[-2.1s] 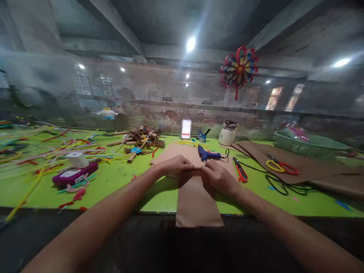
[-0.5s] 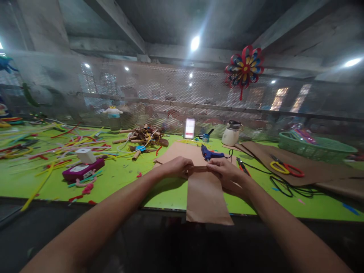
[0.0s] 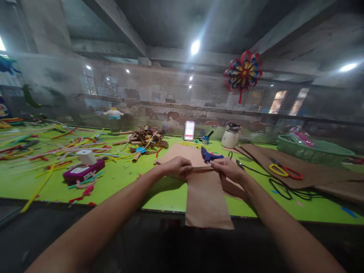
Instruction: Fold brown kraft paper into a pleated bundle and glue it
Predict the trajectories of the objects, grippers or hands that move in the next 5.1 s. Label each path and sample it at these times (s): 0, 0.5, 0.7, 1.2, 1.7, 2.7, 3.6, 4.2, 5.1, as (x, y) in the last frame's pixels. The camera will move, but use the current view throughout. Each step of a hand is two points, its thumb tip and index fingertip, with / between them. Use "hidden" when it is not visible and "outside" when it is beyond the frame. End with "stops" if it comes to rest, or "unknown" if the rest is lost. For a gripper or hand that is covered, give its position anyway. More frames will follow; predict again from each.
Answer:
brown kraft paper strip with pleats: (206, 197) (212, 206) (202, 203) (197, 198) (199, 199) (201, 199) (197, 200) (197, 198) (197, 202)
left hand: (196, 169)/(189, 175) (202, 176)/(198, 184) (202, 177)/(202, 183) (198, 174)/(196, 173) (198, 176)/(196, 176) (192, 176)/(196, 179) (200, 167)/(187, 174) (197, 170)/(195, 173) (196, 178)/(196, 178)

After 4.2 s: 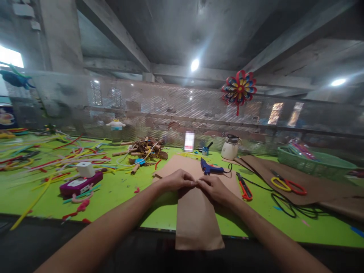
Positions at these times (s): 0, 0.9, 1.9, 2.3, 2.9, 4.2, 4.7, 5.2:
brown kraft paper strip with pleats: (197, 215) (197, 220) (200, 215) (203, 213) (203, 211) (208, 210) (220, 219) (206, 212)
left hand: (197, 185)/(195, 188) (196, 193)/(196, 193) (196, 190)/(195, 191) (193, 189)/(191, 191) (191, 188)/(191, 191) (195, 184)/(191, 188) (201, 191)/(200, 194) (193, 172)/(194, 173)
right hand: (199, 182)/(200, 188) (200, 191)/(201, 195) (202, 188)/(202, 194) (203, 190)/(206, 196) (205, 188)/(211, 192) (212, 177)/(211, 178) (210, 195)/(206, 193) unknown

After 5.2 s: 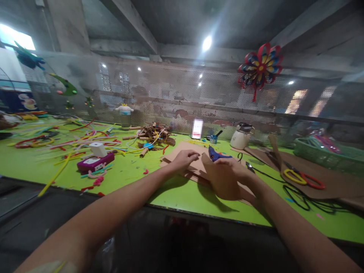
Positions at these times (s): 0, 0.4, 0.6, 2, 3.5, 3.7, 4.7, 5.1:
brown kraft paper strip with pleats: (211, 196) (203, 192) (204, 192) (210, 191) (206, 190) (207, 190) (204, 188) (203, 189)
left hand: (200, 156)/(201, 158) (206, 171)/(203, 165) (205, 174)/(204, 172) (202, 175)/(200, 176) (203, 168)/(204, 170) (201, 170)/(201, 171) (199, 169)/(198, 172) (201, 168)/(201, 169)

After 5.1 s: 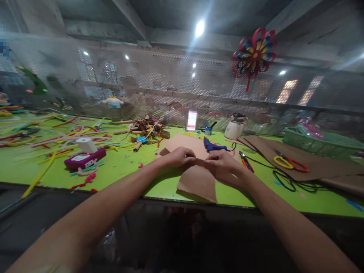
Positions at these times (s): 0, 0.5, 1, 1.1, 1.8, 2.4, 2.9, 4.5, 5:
brown kraft paper strip with pleats: (198, 180) (201, 181) (199, 181) (199, 181) (198, 179) (197, 193) (189, 168) (197, 180) (200, 177)
right hand: (205, 163)/(207, 167) (206, 168)/(209, 171) (209, 169)/(211, 170) (208, 169)/(212, 170) (210, 167)/(211, 169) (213, 166)/(199, 162) (206, 156)/(205, 160) (203, 164)/(202, 167) unknown

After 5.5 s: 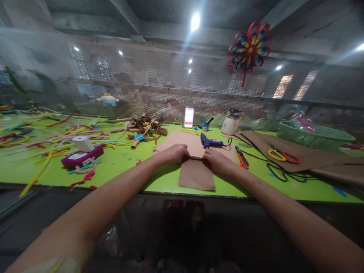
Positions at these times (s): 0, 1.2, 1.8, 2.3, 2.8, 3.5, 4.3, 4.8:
brown kraft paper strip with pleats: (196, 173) (192, 171) (199, 171) (197, 172) (202, 175) (204, 172) (200, 169) (201, 183)
left hand: (185, 158)/(190, 159) (193, 153)/(187, 160) (191, 153)/(189, 159) (194, 155)/(192, 159) (196, 156)/(196, 159) (192, 155)/(193, 156) (192, 150)/(186, 155) (197, 159)/(194, 166)

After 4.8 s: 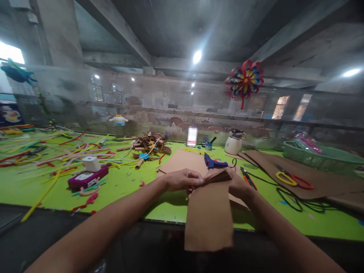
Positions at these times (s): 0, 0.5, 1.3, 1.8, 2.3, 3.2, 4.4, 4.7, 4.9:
brown kraft paper strip with pleats: (209, 211) (202, 198) (203, 200) (202, 197) (203, 200) (203, 198) (204, 194) (202, 188) (210, 199)
left hand: (204, 183)/(201, 190) (199, 167)/(198, 173) (200, 182)/(199, 182) (196, 180)/(198, 183) (196, 178)/(200, 179) (203, 176)/(201, 180) (195, 177)/(192, 179) (197, 170)/(192, 174) (199, 173)/(195, 178)
right hand: (213, 189)/(204, 182) (207, 182)/(208, 186) (210, 185)/(208, 188) (215, 188)/(212, 189) (218, 189)/(215, 187) (205, 177)/(209, 185) (212, 178)/(217, 183) (218, 167)/(215, 174) (216, 174)/(207, 165)

